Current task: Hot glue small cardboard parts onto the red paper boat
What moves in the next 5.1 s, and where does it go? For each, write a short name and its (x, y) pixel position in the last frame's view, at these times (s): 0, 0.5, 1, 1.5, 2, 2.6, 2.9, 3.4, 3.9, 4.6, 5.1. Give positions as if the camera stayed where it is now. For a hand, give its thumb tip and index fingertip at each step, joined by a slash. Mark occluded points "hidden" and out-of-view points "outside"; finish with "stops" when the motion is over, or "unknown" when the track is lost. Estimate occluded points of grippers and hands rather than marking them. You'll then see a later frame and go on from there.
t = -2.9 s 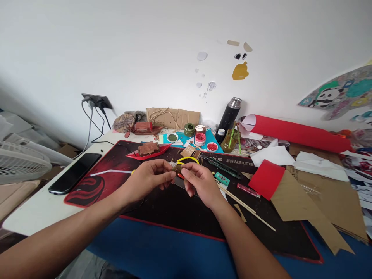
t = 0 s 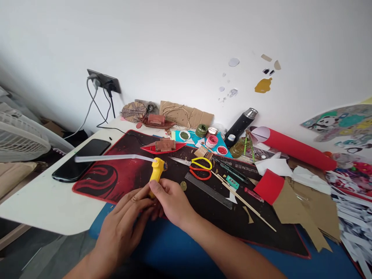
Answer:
yellow hot glue gun: (157, 169) (190, 169) (212, 170) (208, 167) (211, 168) (222, 165) (219, 168) stops
tiny thin stick: hidden hidden hidden hidden hidden (197, 143) (199, 146) (203, 152) stops
left hand: (147, 205)/(154, 205) (184, 219)/(192, 219) (183, 195)/(190, 195) (188, 192)/(188, 194) (183, 164)/(181, 163) (203, 148)/(195, 145) (204, 152)/(196, 147) (210, 158)/(199, 154) (211, 161)/(200, 156) (211, 162)/(199, 157) (210, 162)/(196, 158)
right hand: (150, 178)/(149, 194) (188, 176)/(174, 193) (206, 172)/(195, 171) (205, 170)/(195, 173) (208, 173)/(198, 169) (221, 166)/(207, 165) (225, 167)/(205, 169) (223, 166)/(209, 172) (224, 165)/(212, 176) stops

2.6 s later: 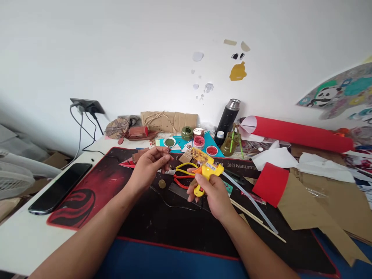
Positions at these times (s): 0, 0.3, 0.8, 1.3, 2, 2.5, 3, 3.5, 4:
tiny thin stick: (169, 150) (170, 153) (175, 159) stops
left hand: (173, 154)/(169, 152) (175, 159)/(170, 155) (180, 165)/(174, 161) (182, 168)/(175, 164) (183, 170)/(175, 165) (182, 170)/(171, 167) stops
right hand: (195, 172)/(185, 172) (196, 173)/(182, 177) (197, 171)/(188, 180) (197, 171)/(192, 185) (197, 172)/(193, 187) (194, 173)/(192, 188) (195, 173)/(193, 189) stops

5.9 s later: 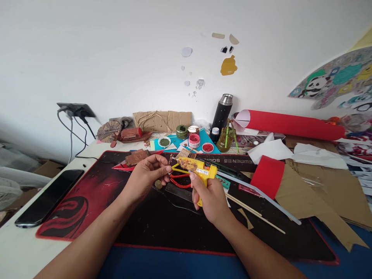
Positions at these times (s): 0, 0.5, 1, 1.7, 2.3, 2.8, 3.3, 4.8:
yellow hot glue gun: (201, 170) (200, 171) (203, 169) (199, 172) (198, 172) (198, 171) (188, 175) (137, 211)
tiny thin stick: (170, 159) (170, 159) (171, 159) (169, 159) (169, 159) (169, 159) (135, 146) (124, 167)
left hand: (176, 167)/(167, 165) (176, 167)/(167, 165) (176, 168)/(167, 166) (176, 166)/(165, 165) (176, 166)/(166, 165) (175, 166)/(166, 166) (140, 153)/(132, 154) (127, 173)/(122, 176)
right hand: (189, 171)/(192, 192) (188, 171)/(193, 195) (190, 169)/(193, 191) (187, 173)/(190, 192) (186, 172)/(190, 192) (186, 172)/(190, 191) (178, 181)/(186, 196) (158, 182)/(159, 176)

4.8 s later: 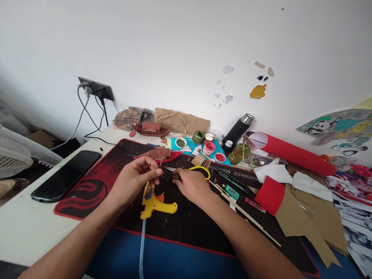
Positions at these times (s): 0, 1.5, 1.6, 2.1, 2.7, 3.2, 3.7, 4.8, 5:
small olive-green cardboard disc: (176, 178) (211, 186) (212, 187) (215, 182) (213, 181) (216, 177) (204, 193) (209, 189) (208, 186)
tiny thin stick: (161, 164) (209, 173) (210, 173) hidden hidden hidden (203, 175) (198, 180) (197, 179)
left hand: (166, 170)/(155, 170) (216, 178)/(201, 172) (217, 178)/(202, 173) (212, 175)/(202, 173) (211, 176)/(202, 173) (206, 171)/(195, 169) (207, 177)/(198, 170) (196, 179)/(192, 178) (193, 178)/(192, 179)
right hand: (174, 180)/(175, 175) (207, 186)/(205, 190) (210, 186)/(204, 191) (212, 175)/(204, 184) (210, 178)/(205, 181) (212, 178)/(208, 179) (197, 195)/(198, 194) (204, 184)/(204, 185) (204, 183)/(204, 183)

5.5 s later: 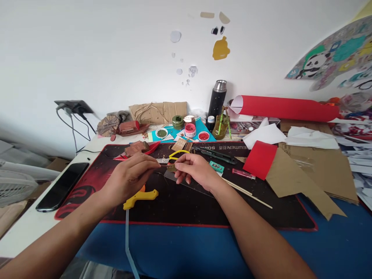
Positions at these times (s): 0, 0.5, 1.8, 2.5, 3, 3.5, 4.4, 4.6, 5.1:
left hand: (155, 167)/(161, 168) (156, 169)/(164, 169) (153, 172)/(165, 173) (155, 173)/(163, 173) (156, 174)/(164, 174) (159, 175)/(167, 172) (165, 167)/(166, 159) (172, 163)/(171, 158) (175, 154)/(172, 159)
right hand: (171, 165)/(176, 166) (173, 166)/(175, 166) (174, 166)/(175, 167) (173, 167)/(174, 168) (173, 168)/(174, 169) (172, 168)/(174, 169) (173, 164)/(175, 164) (174, 161)/(176, 162) (173, 158)/(176, 160)

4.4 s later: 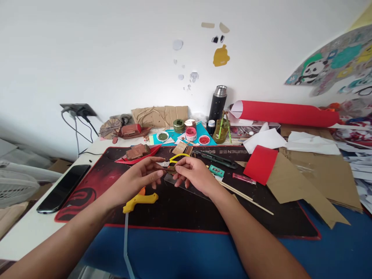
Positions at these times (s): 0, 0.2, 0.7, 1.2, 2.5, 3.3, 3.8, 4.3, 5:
left hand: (165, 171)/(167, 162) (172, 167)/(172, 162) (176, 158)/(173, 162) (175, 159)/(173, 160) (171, 164)/(171, 168) (172, 165)/(171, 168) (168, 161)/(168, 163) (165, 166)/(167, 164) (169, 162)/(167, 165)
right hand: (173, 168)/(176, 168) (175, 165)/(176, 165) (174, 161)/(176, 163) (172, 164)/(174, 164) (171, 165)/(175, 166) (171, 165)/(174, 167) (172, 159)/(173, 165) (172, 162)/(175, 172) (171, 163)/(175, 168)

